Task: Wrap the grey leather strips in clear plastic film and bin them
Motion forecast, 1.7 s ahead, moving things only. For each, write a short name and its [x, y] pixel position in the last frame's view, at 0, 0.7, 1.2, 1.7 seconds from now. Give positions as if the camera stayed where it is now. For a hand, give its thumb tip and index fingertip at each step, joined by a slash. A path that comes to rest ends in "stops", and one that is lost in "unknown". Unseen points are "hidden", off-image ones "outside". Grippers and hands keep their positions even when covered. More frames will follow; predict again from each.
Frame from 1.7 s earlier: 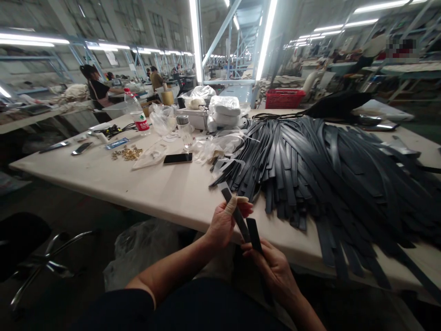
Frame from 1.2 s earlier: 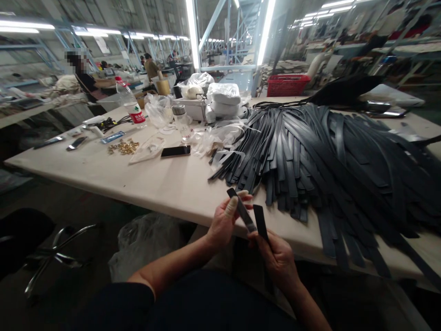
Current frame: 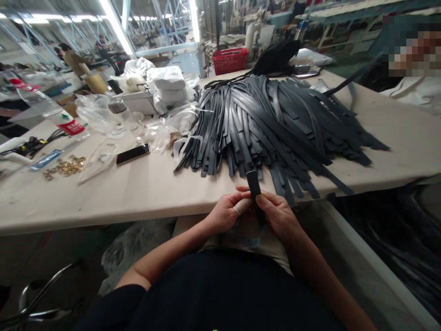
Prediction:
grey leather strip in clear film: [258, 208] [267, 215] [271, 224] [320, 246]
left hand: [255, 199]/[259, 206] [258, 198]/[262, 207] [274, 210]/[268, 217] [286, 233]/[278, 241]
right hand: [256, 195]/[243, 192] [272, 186]/[262, 188] [270, 191]/[261, 191] [357, 196]/[335, 193]

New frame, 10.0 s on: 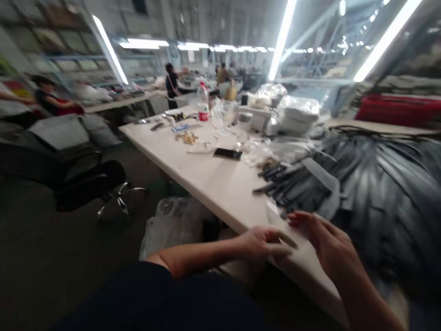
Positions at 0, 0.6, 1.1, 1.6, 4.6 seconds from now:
clear plastic film sleeve: [324, 179] [325, 177] [306, 163] [251, 207] [241, 196]
left hand: [300, 263]/[301, 256] [285, 262]/[285, 266] [263, 258]/[267, 262] [264, 269]/[255, 277] [267, 252]/[264, 261]
right hand: [309, 216]/[296, 217] [314, 179]/[305, 186] [300, 157]/[290, 162] [242, 162]/[242, 163] unknown

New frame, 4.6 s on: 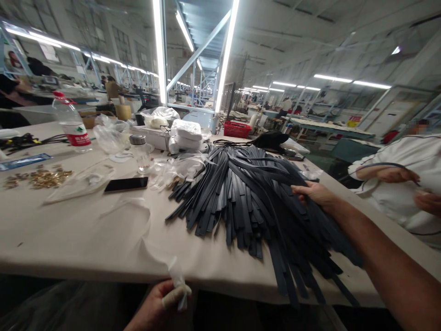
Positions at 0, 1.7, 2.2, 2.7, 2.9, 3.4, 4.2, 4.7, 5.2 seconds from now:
clear plastic film sleeve: [146, 234] [130, 228] [128, 247] [131, 247] [34, 244] [102, 265] [110, 276] [113, 282] [115, 285]
bunch of grey leather strips: hidden [179, 282] [178, 259] [195, 258] [201, 258] [197, 253] [177, 267] [175, 264] [177, 258]
grey leather strip: hidden hidden hidden [182, 269] [187, 264] [178, 282] [156, 294] [153, 308] [158, 296]
left hand: [185, 286]/[188, 295] [157, 228]/[166, 224] [140, 264]/[149, 257] [122, 264]/[131, 262] outside [135, 254]/[139, 261] [133, 268]/[137, 275] [125, 277]/[133, 281] [127, 282]/[135, 287]

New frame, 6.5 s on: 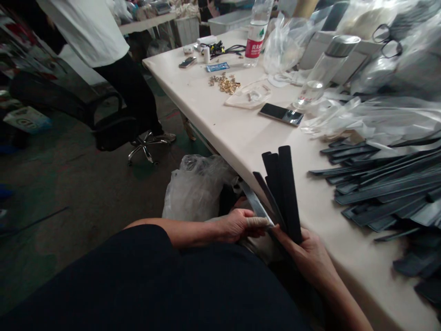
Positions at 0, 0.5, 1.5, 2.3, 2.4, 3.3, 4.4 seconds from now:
clear plastic film sleeve: [252, 200] [250, 201] [258, 214] [251, 206] [253, 207] [251, 206] hidden
bunch of grey leather strips: [287, 204] [296, 215] [315, 223] [288, 211] [294, 217] [307, 224] [299, 267]
grey leather strip: [265, 219] [271, 228] [279, 238] [268, 228] [272, 232] [274, 232] hidden
left hand: [268, 218]/[263, 223] [266, 213]/[260, 217] [263, 209]/[267, 226] [270, 218]/[262, 223] [269, 216]/[261, 221] [271, 221]/[262, 222] [274, 233]/[277, 235]
right hand: [278, 235]/[278, 243] [281, 238]/[284, 250] [293, 253]/[292, 257] [280, 244]/[282, 254] [283, 248]/[287, 260] [290, 251]/[292, 261] [287, 253]/[281, 243]

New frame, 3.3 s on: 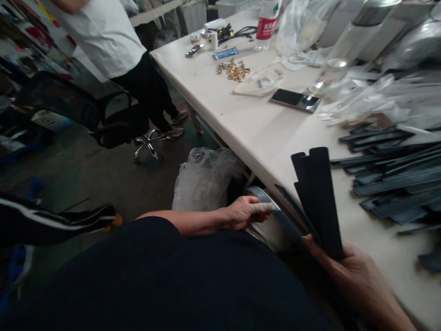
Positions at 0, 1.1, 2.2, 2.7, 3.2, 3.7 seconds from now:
clear plastic film sleeve: [260, 195] hidden [299, 269] [327, 306] outside outside
bunch of grey leather strips: [321, 213] [310, 253] outside hidden hidden hidden
grey leather strip: [284, 221] hidden [312, 285] [338, 319] outside outside
left hand: [281, 209]/[272, 211] [284, 222]/[287, 223] [341, 248]/[329, 247] [348, 278]/[338, 276] outside outside
right hand: [301, 239]/[303, 249] [297, 240]/[291, 230] outside/[432, 265] outside outside unknown

